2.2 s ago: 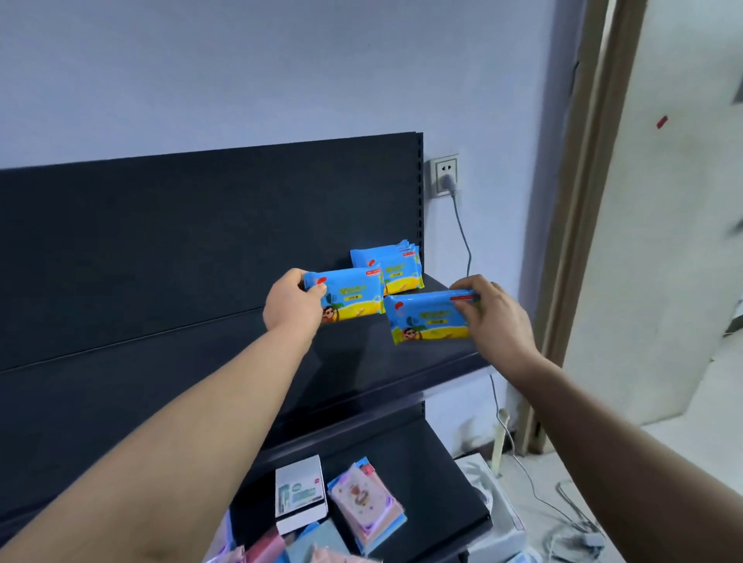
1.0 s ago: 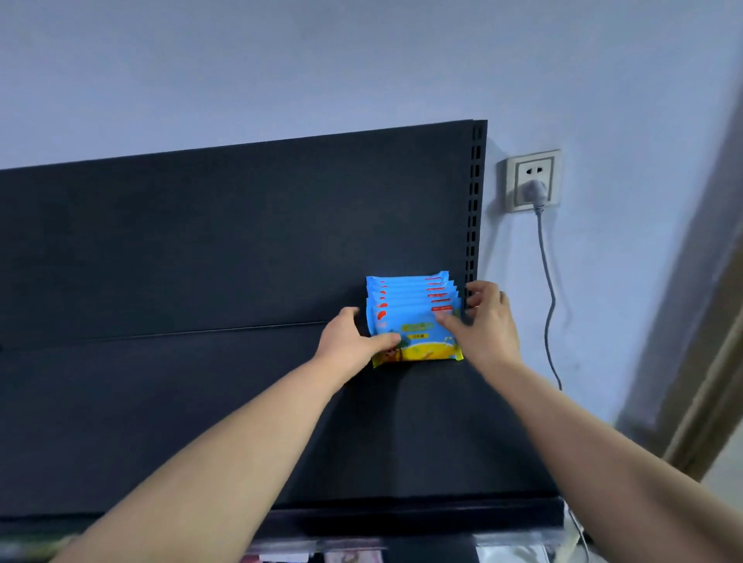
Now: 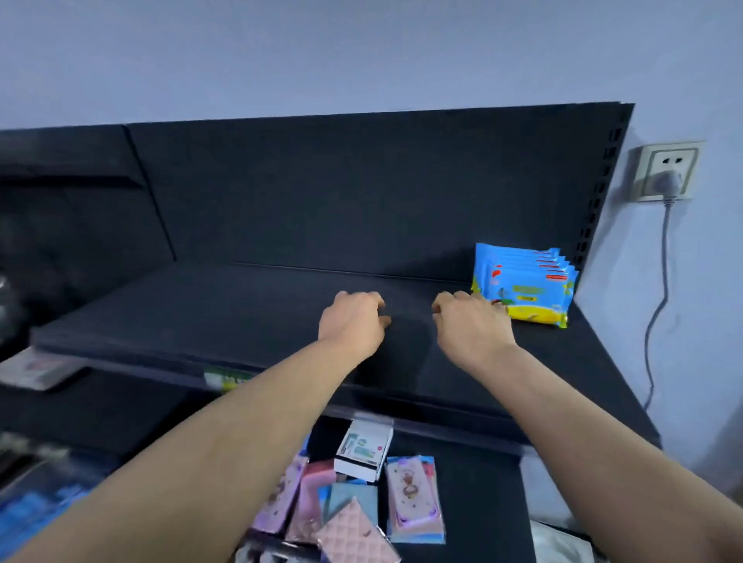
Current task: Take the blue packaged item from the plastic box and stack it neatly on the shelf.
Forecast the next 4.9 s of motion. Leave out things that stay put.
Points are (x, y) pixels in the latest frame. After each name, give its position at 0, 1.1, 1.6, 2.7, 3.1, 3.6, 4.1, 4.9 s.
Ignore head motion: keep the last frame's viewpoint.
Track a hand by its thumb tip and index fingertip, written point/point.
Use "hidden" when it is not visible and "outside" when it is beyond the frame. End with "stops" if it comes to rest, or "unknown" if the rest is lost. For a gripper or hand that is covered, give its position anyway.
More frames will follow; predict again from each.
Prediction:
blue and yellow wipes pack: hidden outside outside outside outside outside outside (299, 370)
blue and yellow wipes pack: hidden hidden hidden (18, 562) outside (5, 542) outside (315, 533)
left hand: (387, 309)/(382, 298) outside outside outside outside outside outside (259, 340)/(258, 338)
right hand: (438, 308)/(439, 302) outside (33, 523)/(31, 526) (48, 558)/(63, 538) (15, 551)/(26, 541) (9, 547)/(32, 528) outside (351, 556)/(373, 539)

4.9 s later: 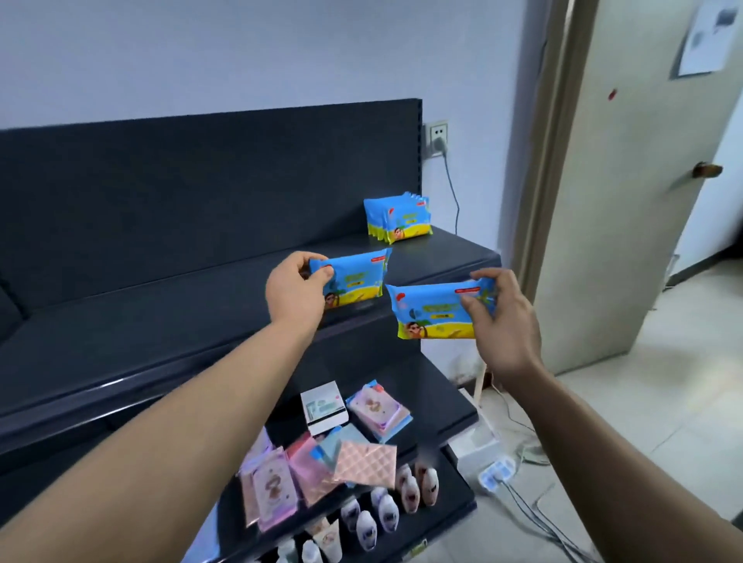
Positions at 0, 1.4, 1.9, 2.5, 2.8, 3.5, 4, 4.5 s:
blue and yellow wipes pack: (351, 279) (413, 210) (407, 211) hidden hidden hidden hidden hidden
blue and yellow wipes pack: (439, 311) (423, 225) (415, 226) stops
left hand: (324, 265)/(326, 261) (401, 203)/(386, 211) (413, 240)/(393, 230) (375, 238)/(369, 239) (274, 300)/(263, 292) outside outside outside
right hand: (467, 292)/(473, 278) (430, 210)/(433, 202) (426, 221)/(427, 215) (421, 225)/(416, 229) (319, 280)/(313, 283) outside outside outside

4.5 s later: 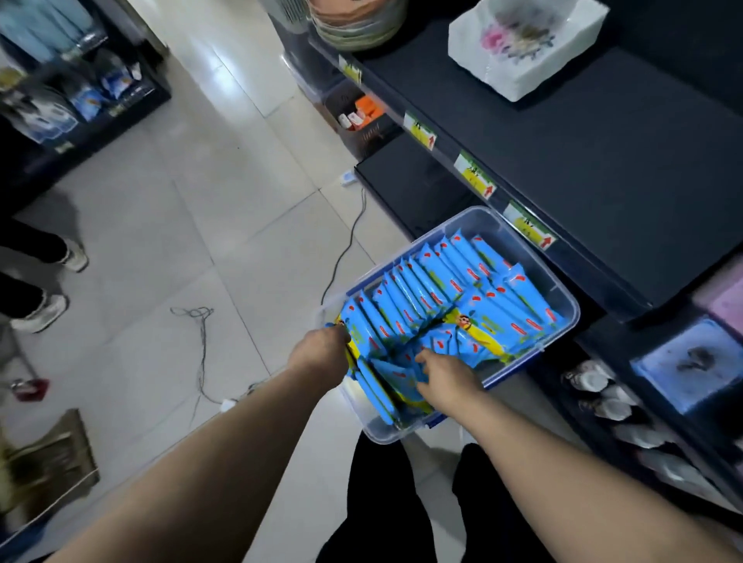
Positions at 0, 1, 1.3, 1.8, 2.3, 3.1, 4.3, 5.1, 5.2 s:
blue and yellow wipes pack: hidden (394, 391) (395, 380) (416, 367) outside hidden hidden hidden hidden
blue and yellow wipes pack: (401, 383) (477, 383) (489, 375) (556, 443) outside hidden hidden hidden hidden
left hand: (336, 348)/(347, 335) (375, 367)/(379, 362) (377, 365)/(383, 357) (400, 353)/(395, 345) outside unknown
right hand: (415, 383)/(417, 359) (491, 399)/(494, 386) (509, 395)/(511, 382) (578, 458)/(588, 437) outside unknown

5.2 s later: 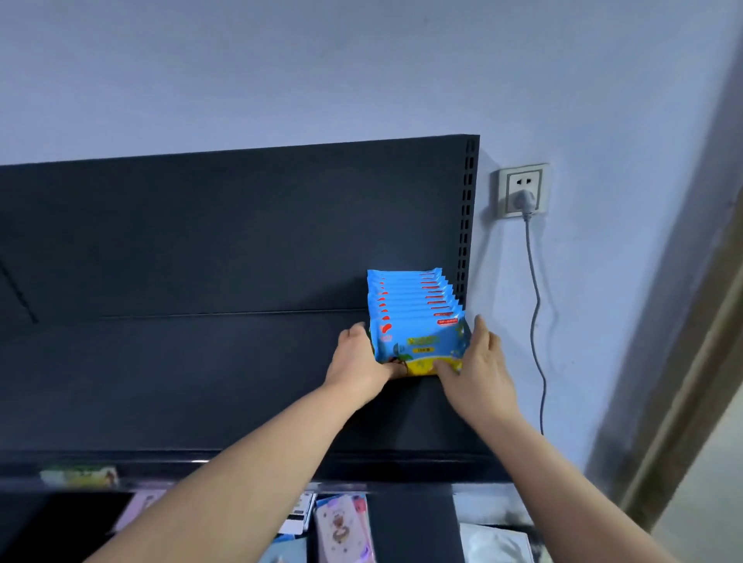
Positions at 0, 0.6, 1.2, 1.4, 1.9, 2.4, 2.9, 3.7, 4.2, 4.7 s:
left hand: (409, 369)/(376, 329) (83, 458)/(104, 436) outside outside outside outside outside outside outside outside
right hand: (440, 361)/(478, 318) (176, 425)/(170, 408) outside outside outside outside outside outside outside outside

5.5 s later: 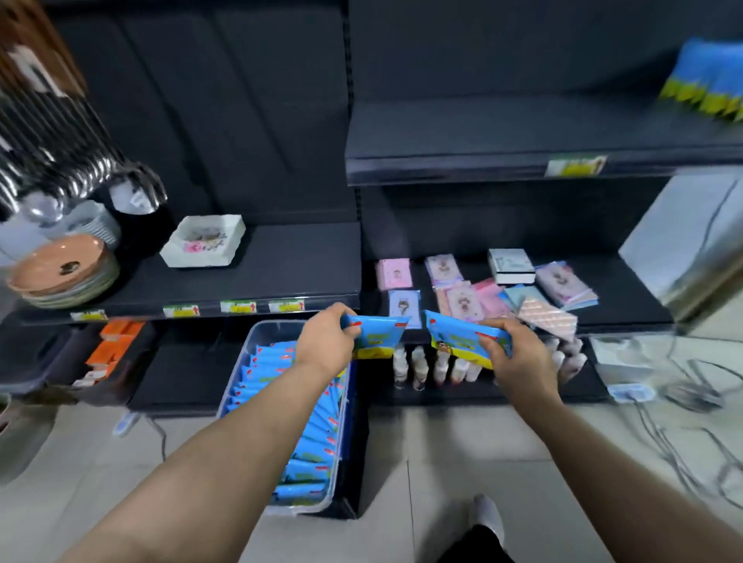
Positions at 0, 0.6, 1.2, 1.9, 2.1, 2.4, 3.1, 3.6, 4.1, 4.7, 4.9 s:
blue and yellow wipes pack: (375, 335) (610, 253) outside outside outside outside outside hidden hidden hidden hidden
blue and yellow wipes pack: (464, 339) (742, 293) outside outside outside outside outside stops
left hand: (353, 326)/(353, 320) (587, 234)/(584, 230) outside outside outside outside/(738, 72) outside/(728, 87) (689, 135)/(683, 120) (456, 353)/(439, 331) (332, 423)/(316, 407) (297, 391)/(288, 379)
right hand: (482, 339)/(482, 327) outside outside outside outside outside outside (740, 131)/(718, 129) (543, 277)/(524, 277) (407, 333)/(397, 335) (371, 332)/(363, 334)

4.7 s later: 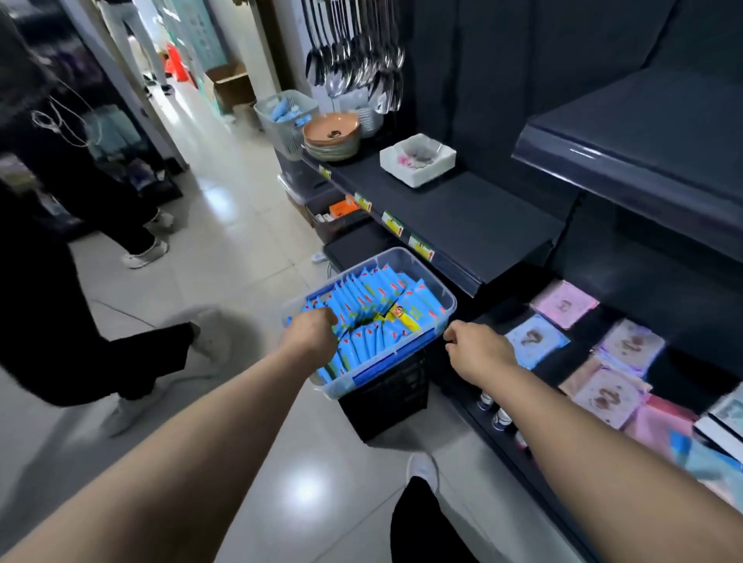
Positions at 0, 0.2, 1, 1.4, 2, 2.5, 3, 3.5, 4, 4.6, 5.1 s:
blue and yellow wipes pack: hidden hidden hidden hidden (344, 297) (344, 300) (344, 298) (484, 320) outside outside outside
blue and yellow wipes pack: (409, 312) (409, 312) (406, 301) (403, 303) (385, 295) (378, 298) (392, 315) (554, 395) outside outside outside
left hand: (324, 333)/(332, 317) (339, 299)/(348, 289) (339, 292)/(346, 291) (314, 296)/(324, 298) (327, 281)/(345, 279) (331, 287)/(342, 289) (342, 283)/(341, 284) (471, 287)/(482, 285) outside outside outside
right hand: (450, 339)/(446, 333) (439, 315)/(435, 312) (424, 305)/(427, 297) (418, 310)/(425, 307) (392, 312)/(399, 303) (385, 318)/(392, 306) (405, 328)/(413, 315) (587, 425)/(608, 402) outside unknown

